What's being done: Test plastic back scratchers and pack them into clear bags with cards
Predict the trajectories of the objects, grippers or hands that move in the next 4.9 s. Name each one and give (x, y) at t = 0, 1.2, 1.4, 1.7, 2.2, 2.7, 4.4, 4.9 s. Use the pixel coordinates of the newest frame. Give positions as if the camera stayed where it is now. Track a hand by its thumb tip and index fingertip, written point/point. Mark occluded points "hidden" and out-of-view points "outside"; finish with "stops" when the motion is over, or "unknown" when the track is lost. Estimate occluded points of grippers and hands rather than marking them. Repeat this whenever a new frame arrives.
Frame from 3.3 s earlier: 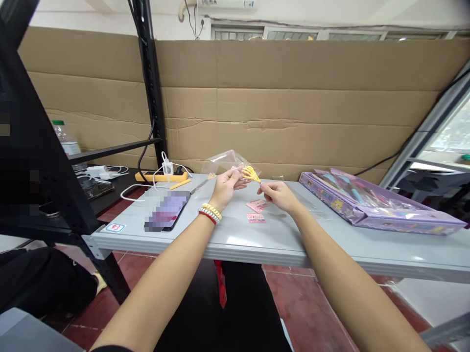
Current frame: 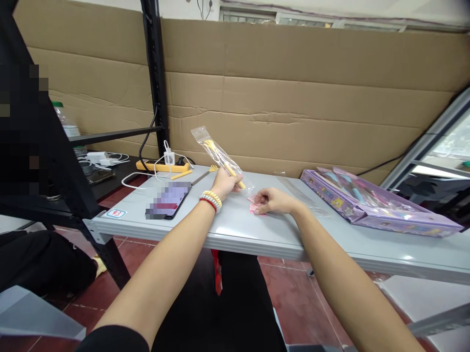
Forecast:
yellow back scratcher: (224, 164) (249, 165) (246, 161) (252, 181) (254, 174) (239, 158) (258, 182) (255, 181)
clear plastic bag: (219, 157) (247, 156) (244, 151) (252, 176) (255, 169) (240, 153) (261, 181) (260, 181)
small pink card: (256, 209) (258, 209) (258, 209) (258, 209) (258, 209) (258, 207) (297, 179) (286, 180)
left hand: (244, 175)/(236, 171) (257, 177)/(255, 177) (260, 189)/(256, 179) (253, 194)/(253, 189) (258, 192)/(251, 189) (239, 183)/(240, 182) (237, 186)/(239, 183) (235, 185)/(239, 181)
right hand: (254, 212)/(259, 205) (249, 193)/(253, 182) (251, 190)/(259, 179) (253, 191)/(264, 192) (251, 190)/(261, 191) (255, 212)/(264, 205) (292, 181)/(306, 177) (288, 178)/(288, 177)

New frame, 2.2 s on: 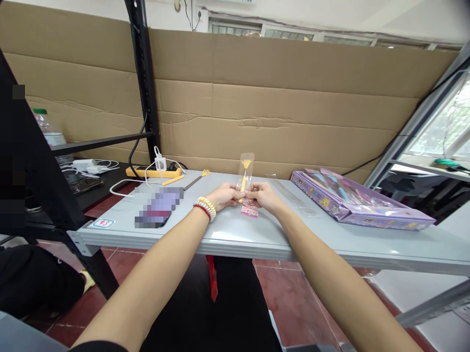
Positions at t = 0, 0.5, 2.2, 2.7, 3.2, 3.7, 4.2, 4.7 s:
yellow back scratcher: (245, 178) (230, 163) (249, 185) (246, 185) (248, 185) (250, 187) (253, 192) (235, 169)
clear plastic bag: (245, 173) (230, 157) (251, 184) (251, 184) (254, 184) (255, 186) (258, 190) (234, 164)
small pink card: (250, 211) (249, 209) (286, 181) (276, 182) (279, 181) (281, 183) (284, 178) (232, 142)
left hand: (249, 195)/(242, 192) (231, 187)/(232, 186) (228, 190)/(231, 187) (227, 189)/(230, 185) (230, 189)/(230, 186) (233, 189)/(231, 189) (236, 201)/(234, 198) (239, 187)/(232, 184)
right hand: (241, 194)/(252, 194) (247, 215)/(255, 208) (281, 183)/(295, 179) (277, 180)/(278, 179) (284, 170)/(277, 176) (277, 181)/(278, 180) (284, 176)/(288, 174) (227, 199)/(233, 195)

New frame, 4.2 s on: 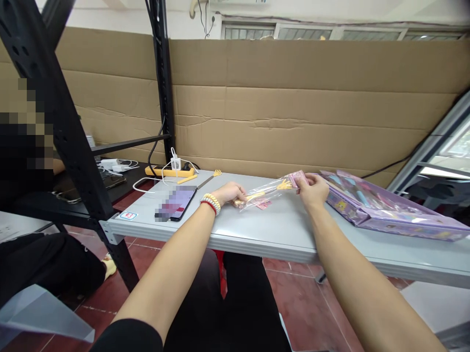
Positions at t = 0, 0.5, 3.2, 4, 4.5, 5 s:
yellow back scratcher: (264, 193) (247, 169) hidden hidden hidden hidden
clear plastic bag: (269, 191) (246, 164) hidden hidden hidden hidden
small pink card: (297, 179) (245, 143) hidden hidden hidden hidden
left hand: (248, 201)/(246, 197) (250, 187)/(244, 184) unknown
right hand: (297, 177)/(302, 175) (239, 198)/(245, 195) (345, 216)/(349, 223) (290, 196)/(291, 201) (258, 195)/(264, 197) (253, 197)/(264, 202)

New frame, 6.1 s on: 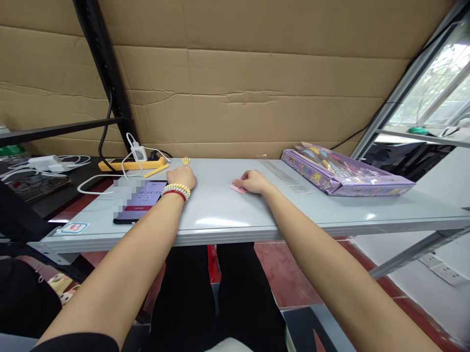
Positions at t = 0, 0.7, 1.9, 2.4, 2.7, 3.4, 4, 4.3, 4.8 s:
yellow back scratcher with metal shaft: (181, 171) (195, 173) (226, 156) (231, 155) (233, 170) (247, 187) (257, 190) (253, 183) (228, 178)
clear plastic bag: (283, 177) (278, 175) (246, 145) (221, 174) stops
small pink card: (238, 189) (250, 189) stops
left hand: (190, 177)/(186, 175) (197, 177)/(190, 177) (211, 169)/(210, 168) (219, 167)/(215, 177) (218, 177)/(219, 179) (168, 213)/(158, 218) (116, 227)/(109, 233) (124, 206)/(121, 212) (229, 188)/(228, 195)
right hand: (233, 182)/(242, 183) (266, 170)/(279, 169) (241, 153)/(245, 157) (229, 157)/(236, 147) (239, 154)/(243, 159) (308, 152)/(311, 160) (363, 153)/(374, 150) (352, 154)/(358, 159) (228, 176)/(229, 173)

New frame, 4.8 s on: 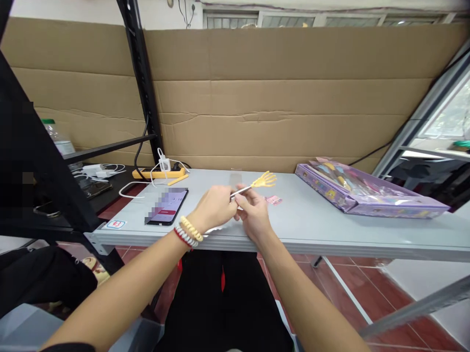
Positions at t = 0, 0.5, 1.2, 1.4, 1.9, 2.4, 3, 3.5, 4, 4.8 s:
yellow back scratcher with metal shaft: (242, 191) (270, 194) (288, 190) (297, 194) (286, 194) (273, 193) (258, 199) (228, 190) (225, 190) (220, 188)
yellow handle sleeve: (177, 180) (192, 188) (230, 208) (235, 210) (233, 218) (237, 218) (237, 215) (213, 206) (209, 205) (204, 206)
right hand: (242, 189)/(242, 186) (266, 191)/(265, 196) (301, 176)/(282, 190) (309, 179)/(290, 192) (297, 180)/(281, 194) (284, 165)/(284, 180) (266, 182)/(265, 190) (270, 204)/(282, 199) (275, 207)/(284, 201) (373, 177)/(380, 178)

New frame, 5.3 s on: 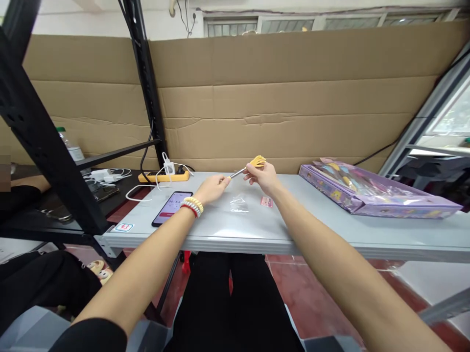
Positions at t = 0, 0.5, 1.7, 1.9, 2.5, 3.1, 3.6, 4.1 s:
yellow back scratcher with metal shaft: (239, 173) (263, 178) (244, 165) (232, 166) (254, 173) (259, 182) (256, 184) (263, 178)
yellow handle sleeve: (224, 180) (250, 184) (232, 176) (222, 176) (239, 184) (264, 195) (263, 199) (265, 200)
clear plastic bag: (239, 196) (239, 196) (239, 196) (242, 194) (246, 201) (250, 228) (229, 235) (227, 224)
left hand: (231, 178)/(227, 189) (253, 186)/(250, 188) (235, 177)/(236, 179) (224, 177)/(228, 174) (236, 178)/(239, 178) (237, 191)/(232, 194) (239, 201)/(235, 196) (242, 192)/(239, 176)
right hand: (245, 167)/(248, 167) (280, 157)/(280, 167) (242, 183)/(244, 180) (234, 197)/(237, 192) (245, 173)/(246, 181) (253, 169)/(256, 181) (250, 176)/(254, 184) (245, 186)/(261, 182)

